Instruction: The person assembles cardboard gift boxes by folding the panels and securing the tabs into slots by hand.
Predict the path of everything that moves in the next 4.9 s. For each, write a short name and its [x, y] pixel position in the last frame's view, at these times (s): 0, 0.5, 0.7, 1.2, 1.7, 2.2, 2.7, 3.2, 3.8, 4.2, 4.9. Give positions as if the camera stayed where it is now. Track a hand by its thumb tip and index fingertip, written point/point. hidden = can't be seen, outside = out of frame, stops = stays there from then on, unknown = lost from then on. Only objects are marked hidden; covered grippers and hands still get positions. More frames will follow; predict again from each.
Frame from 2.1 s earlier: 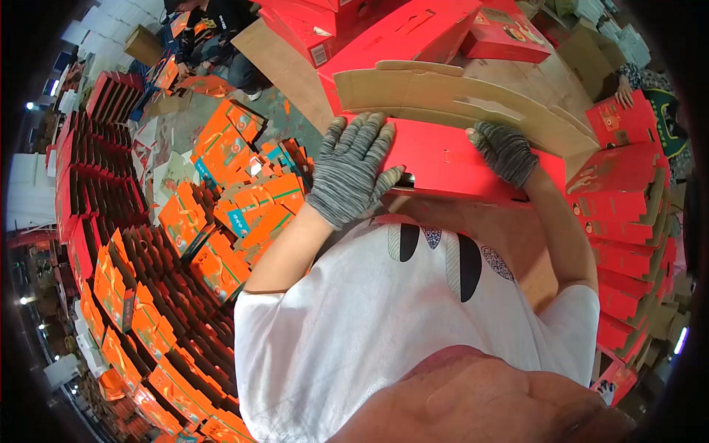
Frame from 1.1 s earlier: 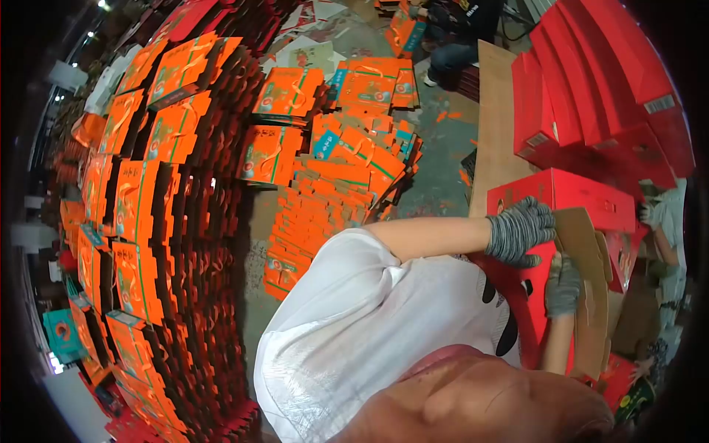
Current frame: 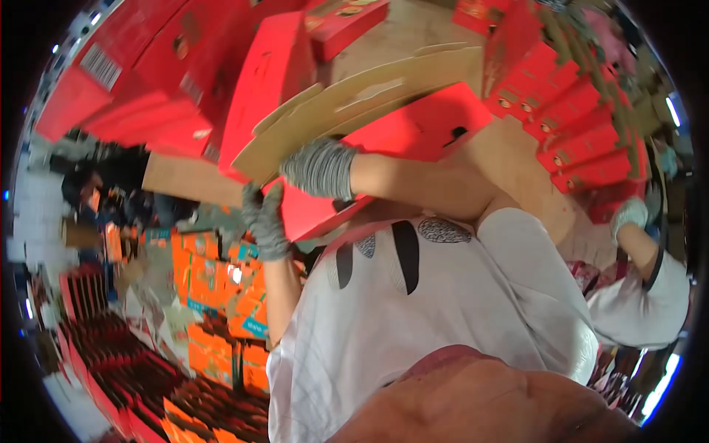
red cardboard gift box: [371, 150] [381, 149] [383, 149] [405, 155] [401, 145] [417, 149] [417, 140] [410, 141] [409, 142] [416, 136] [406, 141]
left hand: [277, 184]/[264, 175] [276, 185]/[267, 173] [281, 187]/[274, 173] [401, 189]/[394, 111] [392, 176]/[419, 119] [444, 147]/[455, 101] [454, 143]/[463, 118] [449, 157]/[461, 127] unknown
right hand: [303, 172]/[306, 161] [460, 79]/[458, 70] [459, 83]/[453, 67] [472, 88]/[466, 84] [481, 113]/[476, 92] [484, 129]/[474, 102] [482, 131]/[475, 106] [477, 141]/[477, 112] [469, 150]/[488, 123] [497, 129]/[517, 113] [486, 153]/[480, 162]

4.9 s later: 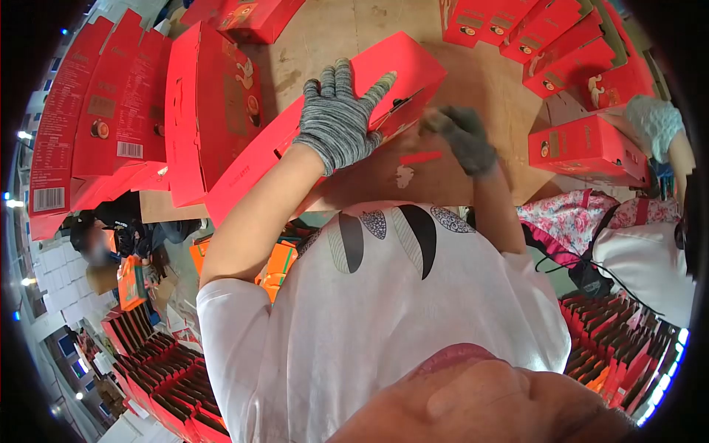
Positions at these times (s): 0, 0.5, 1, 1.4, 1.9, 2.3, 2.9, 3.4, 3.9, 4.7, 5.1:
red cardboard gift box: [327, 127] [323, 126] [325, 128] [327, 128] [327, 125] [359, 114] [329, 131] [330, 129] [330, 114] [344, 107] [349, 104]
left hand: [375, 132]/[390, 71] [377, 121]/[379, 67] [382, 113]/[382, 69] [380, 114]/[385, 71] [404, 97]/[399, 58] [352, 149]/[327, 76] [271, 183]/[267, 137] [272, 178]/[271, 136] [278, 178]/[279, 128] [298, 168]/[306, 123] [302, 173]/[313, 130]
right hand: [427, 114]/[425, 124] [396, 92]/[388, 98] [402, 96]/[397, 122] [394, 94]/[392, 114] [433, 72]/[434, 59] [401, 86]/[396, 73] [323, 201]/[309, 198] [315, 162]/[312, 182] [310, 148]/[312, 171] [322, 157]/[319, 156] [347, 145]/[348, 136]

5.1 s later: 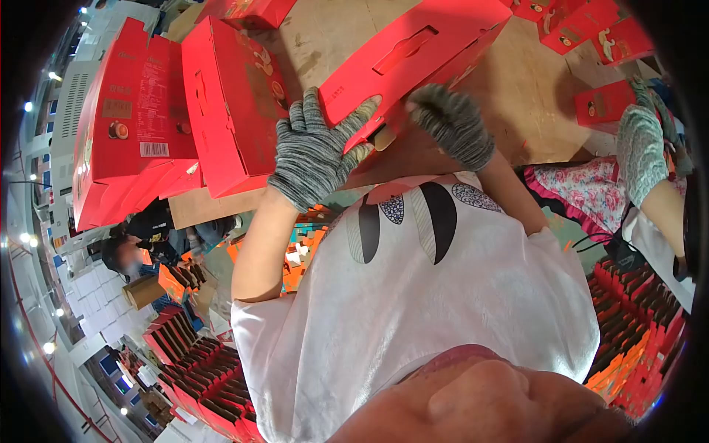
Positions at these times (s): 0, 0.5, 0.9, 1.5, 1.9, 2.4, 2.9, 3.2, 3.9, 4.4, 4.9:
red cardboard gift box: [404, 69] [411, 67] [414, 69] [415, 72] [418, 71] [420, 77] [416, 75] [422, 76] [434, 71] [282, 98] [276, 95]
left hand: [362, 145]/[370, 98] [367, 150]/[366, 99] [364, 150]/[367, 106] [365, 153]/[375, 113] [369, 157]/[373, 102] [371, 152]/[358, 90] [362, 142]/[354, 91] [367, 142]/[360, 90] [389, 153]/[364, 81] [317, 166]/[280, 141] [308, 166]/[280, 144]
right hand: [411, 109]/[410, 101] [408, 101]/[389, 88] [404, 103]/[390, 90] [403, 108]/[392, 93] [408, 117]/[398, 101] [382, 147]/[389, 155] [377, 127]/[376, 149] [381, 132]/[389, 154] [428, 118]/[432, 117] outside outside

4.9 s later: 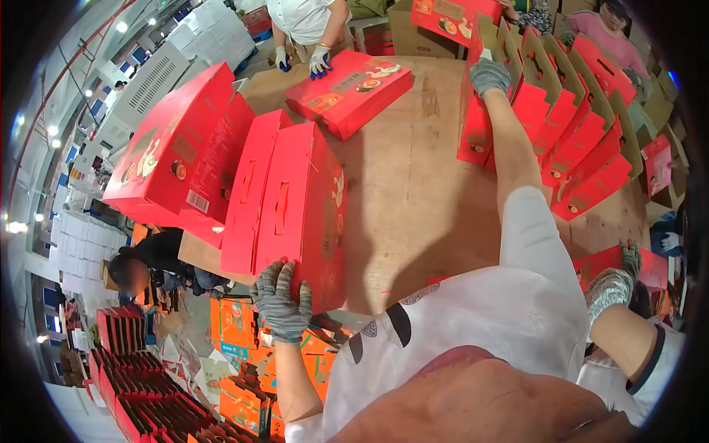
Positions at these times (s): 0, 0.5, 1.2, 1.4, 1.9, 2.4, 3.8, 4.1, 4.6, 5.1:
red cardboard gift box: [301, 216] [302, 202] stops
red cardboard gift box: [481, 105] [413, 259] [368, 294] [379, 295] [376, 336] [393, 323] [348, 349] [356, 334] [372, 317] [368, 320]
left hand: [302, 283]/[289, 261] [400, 304]/[382, 269] [337, 294]/[337, 282] [304, 303]/[299, 294] [281, 371]/[282, 352] [306, 348]/[293, 317] [339, 358]/[314, 316] [341, 353]/[314, 304] [343, 347]/[330, 302] [340, 349]/[329, 321]
right hand: [472, 63]/[481, 65] [414, 325]/[420, 322] [503, 289]/[515, 274] [511, 235]/[536, 202] [489, 217]/[484, 209] [502, 240]/[492, 229] [405, 277]/[409, 254] [392, 274]/[410, 259] [439, 243]/[441, 225] [425, 235]/[440, 228]

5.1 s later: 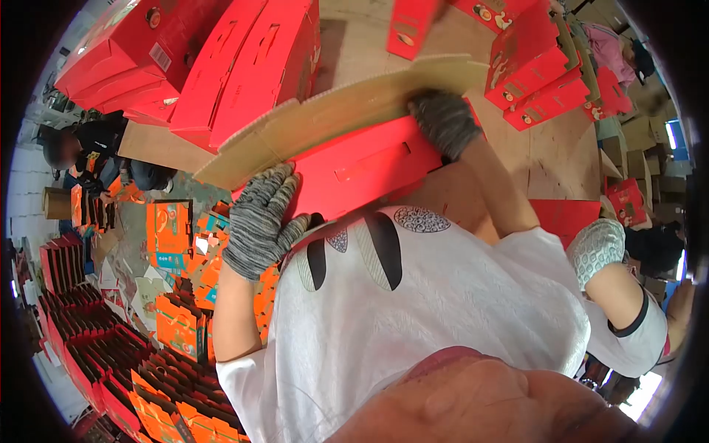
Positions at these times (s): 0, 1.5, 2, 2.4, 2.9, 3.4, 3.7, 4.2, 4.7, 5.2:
red cardboard gift box: [357, 155] [339, 170] [341, 168] [354, 168] [374, 158] [373, 146] [375, 138] [386, 144] [396, 152] [404, 155]
left hand: [301, 216]/[295, 174] [259, 183]/[246, 168] [259, 181]/[247, 168] [215, 155]/[248, 148] [328, 133]/[348, 134] [340, 135]/[360, 100] [349, 144]/[366, 101] [382, 187]/[416, 115] [417, 172]/[429, 123] [438, 148]/[434, 93]
right hand: [408, 107]/[421, 108] [361, 116]/[356, 93] [406, 20]/outside [395, 196]/[392, 191] [391, 167]/[384, 176] [410, 169]/[425, 129] [413, 160]/[415, 100] [415, 153]/[421, 109] [453, 137]/[450, 136] [448, 131]/[441, 132]

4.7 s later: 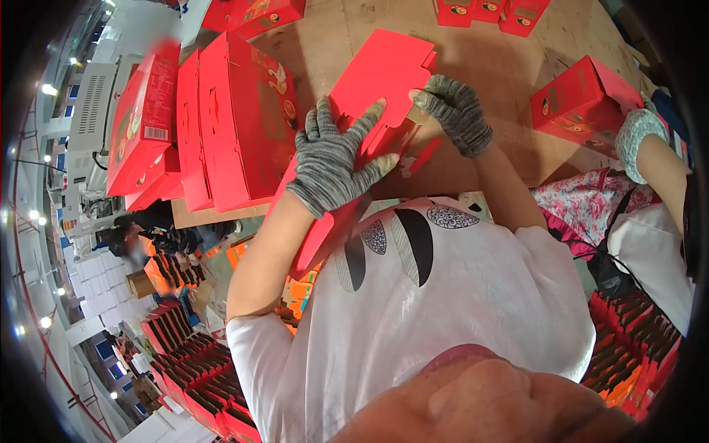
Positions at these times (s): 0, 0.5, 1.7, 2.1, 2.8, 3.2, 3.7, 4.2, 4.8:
red cardboard gift box: [357, 150] [370, 147] [366, 143] [361, 132] [364, 135] [358, 142] [357, 147] [354, 145] [362, 140]
left hand: [389, 159]/[376, 101] [401, 122]/[367, 63] [394, 120]/[395, 71] [393, 115]/[391, 68] [398, 125]/[398, 69] [404, 136]/[398, 68] [401, 129]/[393, 63] [399, 120]/[398, 66] [407, 123]/[390, 60]
right hand: [416, 98]/[415, 97] [406, 95]/[407, 96] [422, 77]/[423, 67] [416, 69]/[415, 63] [411, 65]/[429, 57] [413, 65]/[431, 63] [413, 68]/[437, 60] [435, 173]/[431, 157] [402, 84]/[421, 114]

